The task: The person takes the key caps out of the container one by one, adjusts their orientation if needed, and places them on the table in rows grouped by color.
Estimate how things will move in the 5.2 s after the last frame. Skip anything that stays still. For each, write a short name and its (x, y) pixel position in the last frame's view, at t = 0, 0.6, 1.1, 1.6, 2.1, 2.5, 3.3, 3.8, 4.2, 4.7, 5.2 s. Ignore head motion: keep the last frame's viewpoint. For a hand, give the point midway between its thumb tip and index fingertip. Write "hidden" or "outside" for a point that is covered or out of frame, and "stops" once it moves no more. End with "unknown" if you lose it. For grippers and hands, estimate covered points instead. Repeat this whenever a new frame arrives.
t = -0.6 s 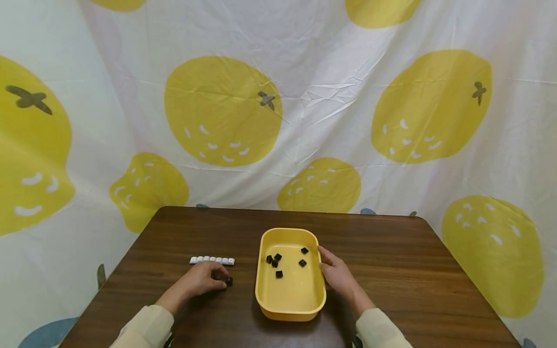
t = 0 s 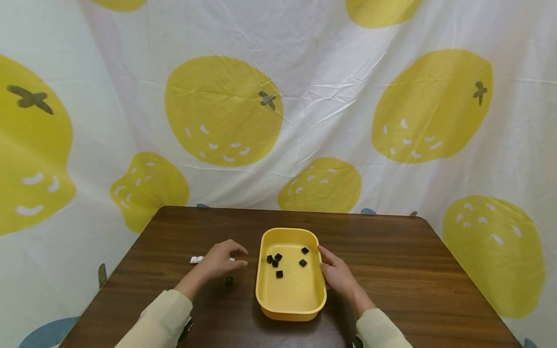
black keycap: (279, 275) (279, 275) (279, 275) (279, 275) (280, 273) (281, 273) (286, 263) (287, 264) (286, 262) stops
left hand: (252, 254) (276, 249) (285, 255) (286, 262) (283, 269) (283, 270) (289, 259) (288, 260) (288, 258) (289, 257) (293, 257)

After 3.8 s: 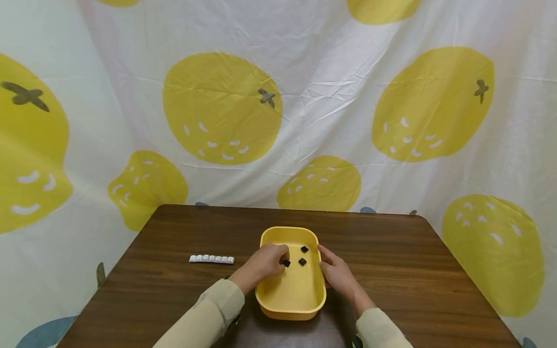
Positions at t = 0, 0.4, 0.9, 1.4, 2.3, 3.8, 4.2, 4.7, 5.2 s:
black keycap: (286, 263) (285, 261) (286, 260) (284, 257) (258, 249) (219, 278) stops
left hand: (287, 259) (288, 257) (288, 256) (293, 256) (265, 245) (227, 274) (229, 275) (230, 270) (252, 247)

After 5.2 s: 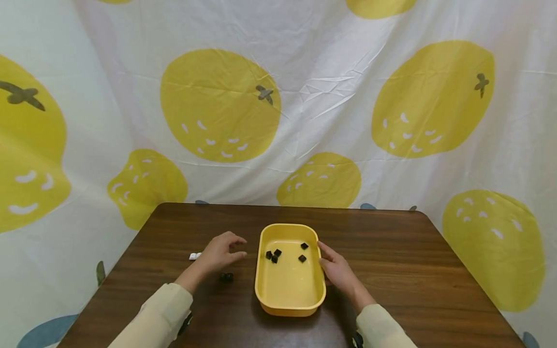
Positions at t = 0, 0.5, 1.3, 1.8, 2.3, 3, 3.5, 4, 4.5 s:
black keycap: (302, 258) (302, 258) (302, 258) (303, 262) (302, 260) (307, 273) (301, 266) (298, 255) (292, 251)
left hand: (252, 245) (292, 243) (305, 257) (304, 256) (302, 256) (308, 264) (305, 264) (302, 253) (297, 247)

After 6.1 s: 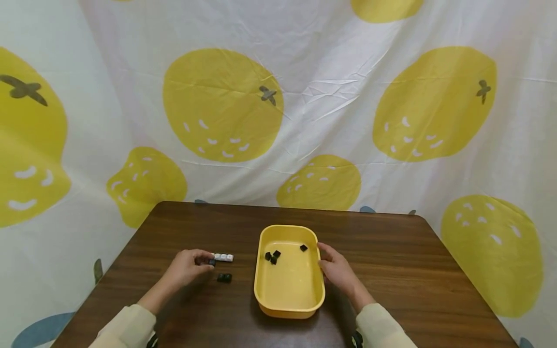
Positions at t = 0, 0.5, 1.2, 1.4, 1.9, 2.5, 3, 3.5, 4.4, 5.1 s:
black keycap: (211, 262) (211, 275) stops
black keycap: (273, 260) (273, 260) (273, 260) (273, 260) (273, 260) (273, 260) (273, 260) (273, 260) (278, 255) (282, 249)
left hand: (221, 258) (220, 271) (223, 273) (223, 270) (242, 247) (274, 240) (281, 247) (279, 250) (280, 252) (289, 246)

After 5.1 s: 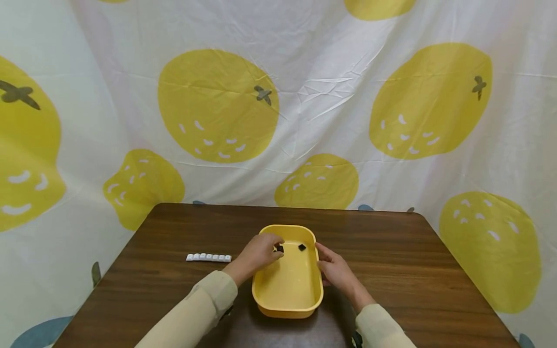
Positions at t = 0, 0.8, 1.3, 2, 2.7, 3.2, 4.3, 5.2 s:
black keycap: (279, 248) (259, 245) (235, 248) (204, 266) (205, 276) (206, 277) (206, 277) hidden
left hand: (287, 246) (266, 242) (243, 245) (213, 263) (213, 272) (214, 272) (245, 242) (273, 245)

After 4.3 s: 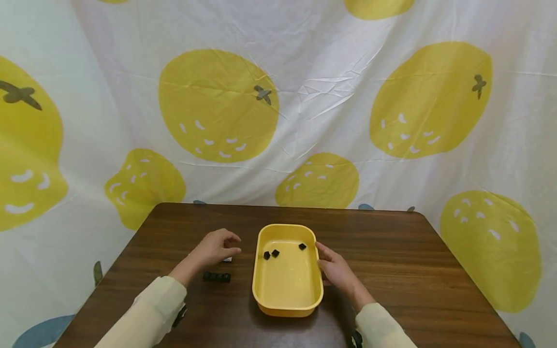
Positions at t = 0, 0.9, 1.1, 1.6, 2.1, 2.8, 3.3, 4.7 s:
black keycap: (266, 255) (266, 255) (266, 255) hidden hidden (275, 237) (278, 242) (274, 242)
left hand: (245, 241) (273, 244) (273, 247) (272, 248) (273, 249) (281, 235) (282, 240) (282, 242)

